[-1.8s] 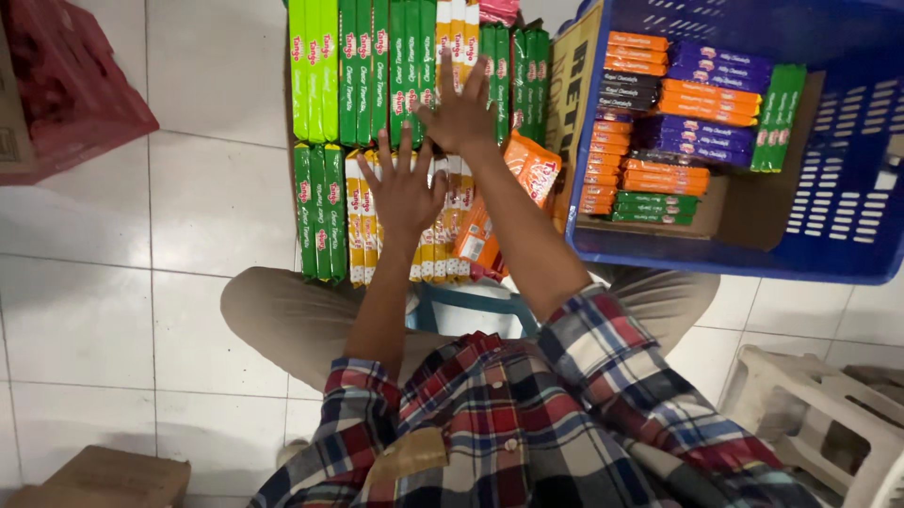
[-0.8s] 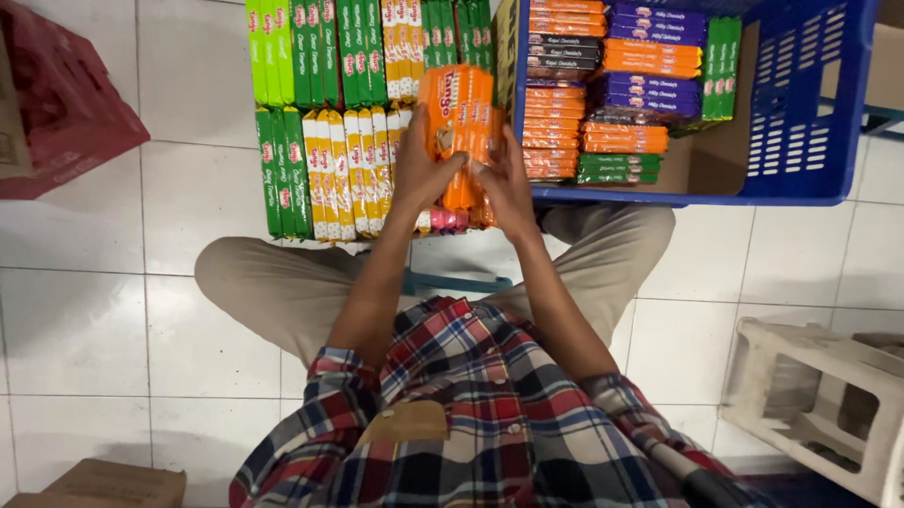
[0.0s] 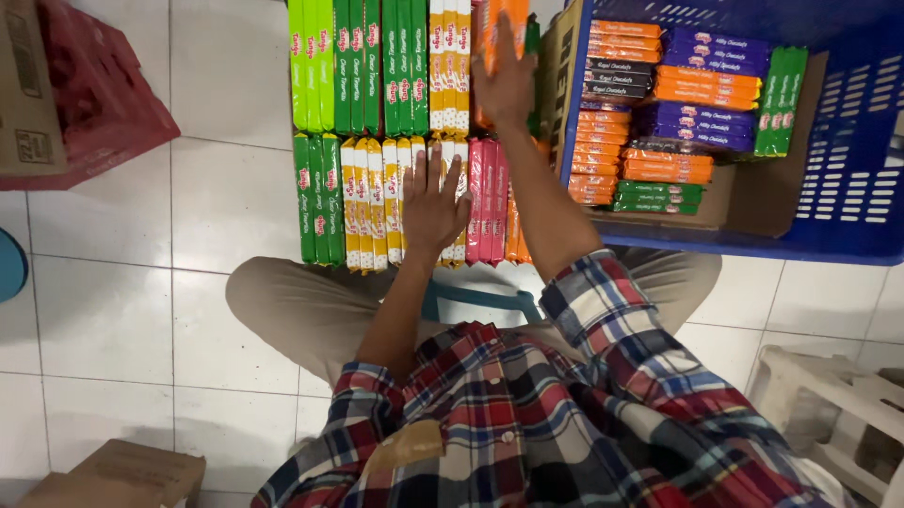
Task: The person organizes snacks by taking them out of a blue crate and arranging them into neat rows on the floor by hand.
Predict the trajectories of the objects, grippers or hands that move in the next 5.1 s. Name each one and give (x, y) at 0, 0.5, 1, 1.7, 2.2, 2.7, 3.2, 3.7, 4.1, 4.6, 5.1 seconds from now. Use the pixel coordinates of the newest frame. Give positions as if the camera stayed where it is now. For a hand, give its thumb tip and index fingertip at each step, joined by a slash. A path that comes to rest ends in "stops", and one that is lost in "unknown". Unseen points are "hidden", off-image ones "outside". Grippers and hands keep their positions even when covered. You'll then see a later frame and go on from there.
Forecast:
orange wafer pack bundle: (501, 42) (492, 48) (490, 63) stops
purple wafer pack bundle: (703, 126) (703, 126) (703, 126) (703, 126) (706, 125) (693, 131) (727, 141) (550, 130) (527, 29) (533, 31) (536, 51)
blue plastic crate: (742, 120) (742, 120) (742, 120) (733, 134) (744, 124) (748, 123) (790, 132) (780, 145) (765, 116) (755, 103) (758, 108)
left hand: (470, 193)/(459, 156) (479, 195)/(461, 158) (482, 193)/(461, 159) (615, 218)/(599, 212) (621, 217)/(602, 210) (619, 218)/(600, 213) (640, 217)/(607, 158) (551, 163)/(522, 116) (552, 25)/outside (561, 55)/(517, 4) (542, 84)/(550, 58)
right hand: (477, 50)/(509, 13) (451, 88)/(467, 52) (462, 164)/(464, 128) (679, 211)/(686, 206) (676, 144)/(677, 101) (671, 147)/(666, 98) (745, 160)/(779, 125) (609, 145)/(610, 107) (526, 185)/(565, 142) stops

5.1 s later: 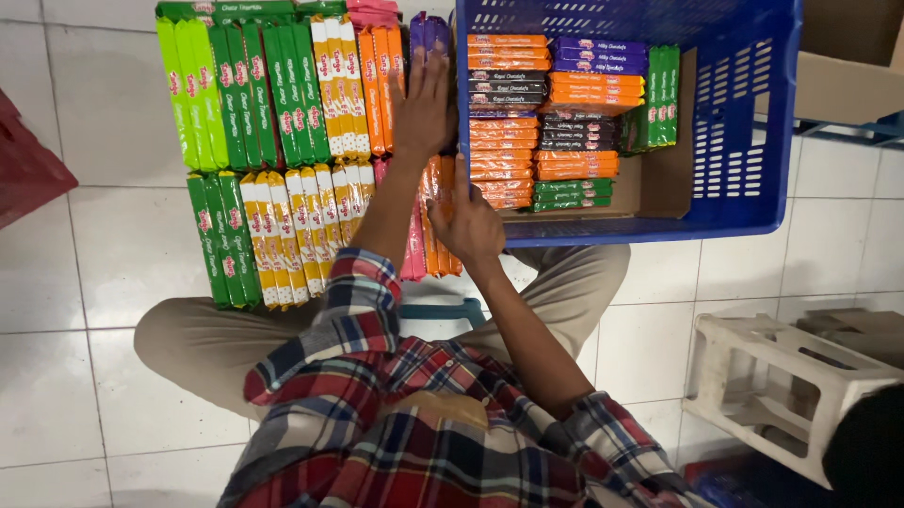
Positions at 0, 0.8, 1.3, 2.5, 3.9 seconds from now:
dark brown wafer pack bundle: (506, 89) (506, 89) (506, 89) (549, 78) outside
left hand: (440, 102)/(444, 76) (453, 90)/(446, 65) (472, 154)/(465, 97) (490, 134)/(468, 92) outside
right hand: (431, 202)/(462, 155) (432, 201)/(466, 153) (492, 147)/(498, 130) (551, 108)/(576, 63) (402, 162)/(429, 127)

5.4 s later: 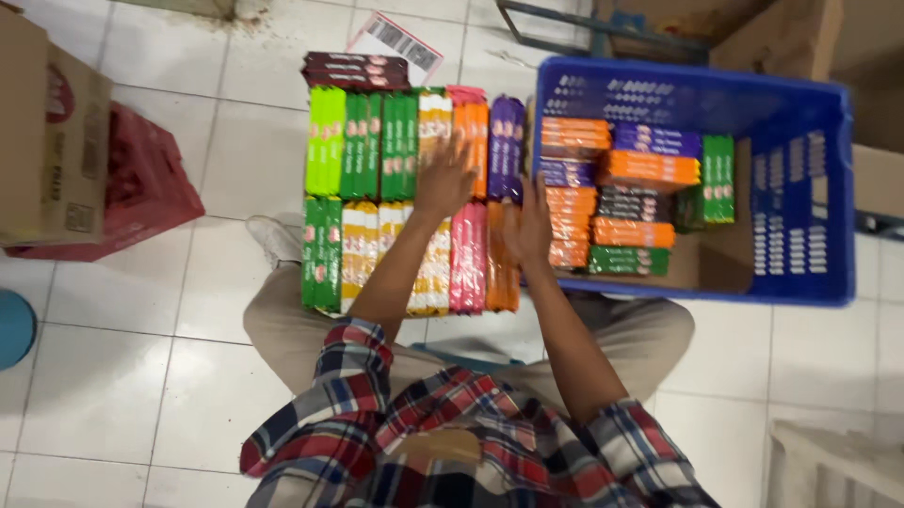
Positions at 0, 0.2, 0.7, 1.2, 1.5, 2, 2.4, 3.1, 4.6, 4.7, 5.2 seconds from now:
long orange wafer pack bundle: (653, 168) (653, 168) (653, 168) (648, 159) (645, 176) (666, 175) (514, 262) (406, 218) (501, 123) (501, 125) (494, 123)
blue plastic crate: (689, 183) (689, 183) (664, 183) (664, 167) (665, 173) (681, 178) (669, 209) (665, 206) (670, 182) (669, 184) (672, 175)
left hand: (475, 174)/(467, 144) (542, 211)/(549, 186) (551, 224)/(536, 225) (558, 221)/(543, 211) (554, 225)/(538, 213) (550, 221)/(548, 221) (491, 286)/(486, 243) (428, 246)/(392, 219) (523, 132)/(478, 108) (524, 137)/(478, 104) (553, 177)/(548, 161)
right hand: (508, 203)/(524, 179) (547, 201)/(541, 196) (607, 224)/(619, 212) (627, 179)/(627, 145) (633, 186)/(627, 163) (647, 198)/(693, 166) (533, 244)/(555, 219) (510, 285)/(528, 257) (503, 294)/(526, 264) (503, 295)/(526, 263) (513, 274)/(528, 262)

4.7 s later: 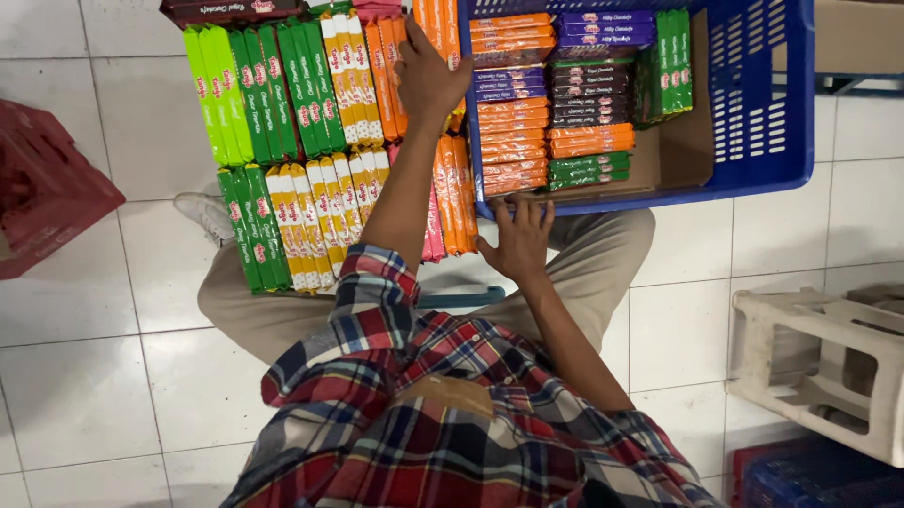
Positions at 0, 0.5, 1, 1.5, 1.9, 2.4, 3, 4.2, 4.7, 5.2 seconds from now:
orange Tango wafer pack bundle: (513, 34) (513, 34) (496, 30) (500, 54) (555, 25) (467, 189) (364, 172) (358, 192) stops
purple wafer pack bundle: (606, 30) (606, 30) (606, 30) (606, 30) (606, 30) (606, 30) (606, 30) (592, 28) (561, 46) (600, 132)
blue plastic crate: (636, 85) (638, 73) (621, 54) (630, 51) (632, 69) (645, 91) (630, 88) (615, 43) (622, 58) (626, 76)
left hand: (469, 52)/(407, 19) (508, 97)/(500, 78) (512, 157)/(515, 145) (512, 157)/(509, 148) (506, 157)/(504, 149) (463, 205)/(437, 138) (371, 178)/(337, 147) (521, 175)/(498, 154) (522, 182)/(501, 167) (497, 152)/(502, 154)
right hand: (476, 236)/(494, 199) (483, 213)/(496, 197) (501, 81)/(496, 41) (485, 84)/(476, 41) (542, 54)/outside (478, 175)/(522, 128) (466, 225)/(479, 181) (572, 64)/(566, 13) (564, 77)/(576, 24) (607, 126)/(664, 89)

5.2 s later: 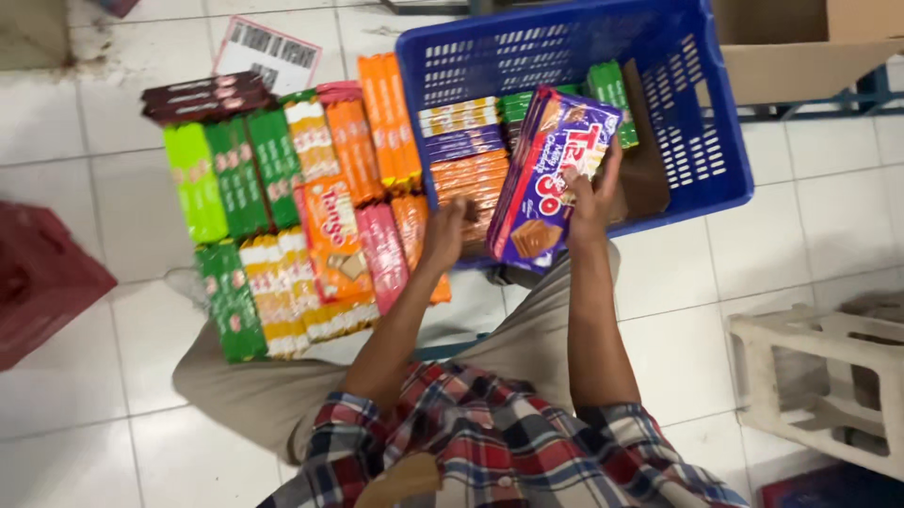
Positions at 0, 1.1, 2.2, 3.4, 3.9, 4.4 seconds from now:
purple wafer pack bundle: (557, 178) (319, 219) (305, 218) stops
green wafer pack bundle: (612, 93) (612, 93) (610, 92) (578, 163) (409, 256) (397, 235)
blue plastic crate: (572, 127) (573, 137) (564, 107) (565, 126) (563, 153) (572, 145)
left hand: (466, 205)/(472, 206) (323, 213)/(288, 179) (508, 237)/(488, 234) (501, 222)/(500, 218) (429, 275)/(378, 239) (420, 266)/(366, 234)
right hand: (561, 172)/(609, 135) (457, 252)/(463, 242) (593, 134)/(615, 105) (589, 188)/(611, 153) (472, 241)/(497, 197) (475, 253)/(477, 233)

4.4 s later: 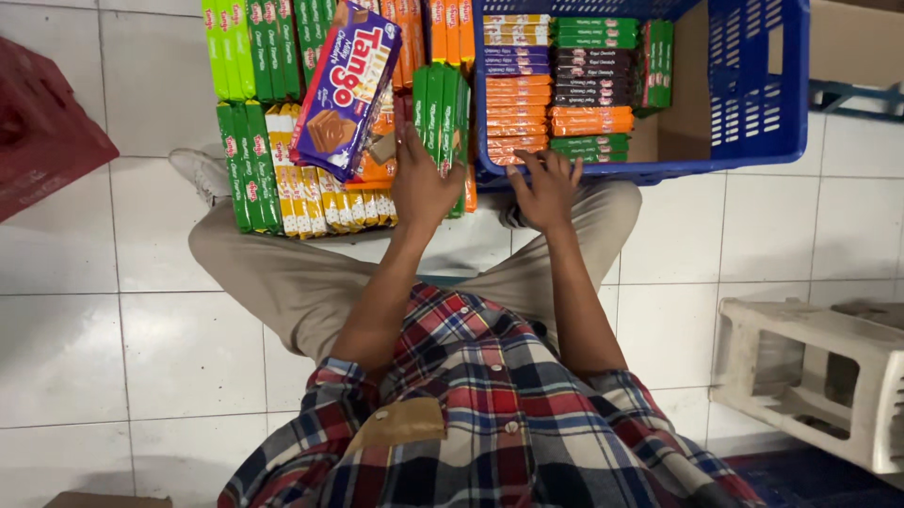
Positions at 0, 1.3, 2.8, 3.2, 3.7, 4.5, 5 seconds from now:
green wafer pack bundle: (441, 130) (426, 144) stops
green wafer pack bundle: (657, 63) (657, 63) (695, 37) (592, 112) (287, 109) (277, 121) (255, 119)
blue plastic crate: (638, 68) (600, 64) (617, 43) (627, 62) stops
left hand: (458, 169)/(408, 124) (529, 165)/(510, 174) (523, 159)/(511, 167) (518, 125)/(523, 131) (293, 169)/(244, 99) (272, 130)/(252, 119) (366, 148)/(366, 149)
right hand: (509, 175)/(516, 155) (614, 135)/(623, 141) (690, 56)/(735, 23) (594, 145)/(632, 115) (491, 148)/(498, 115) (518, 160)/(522, 143) (513, 166)/(519, 149)

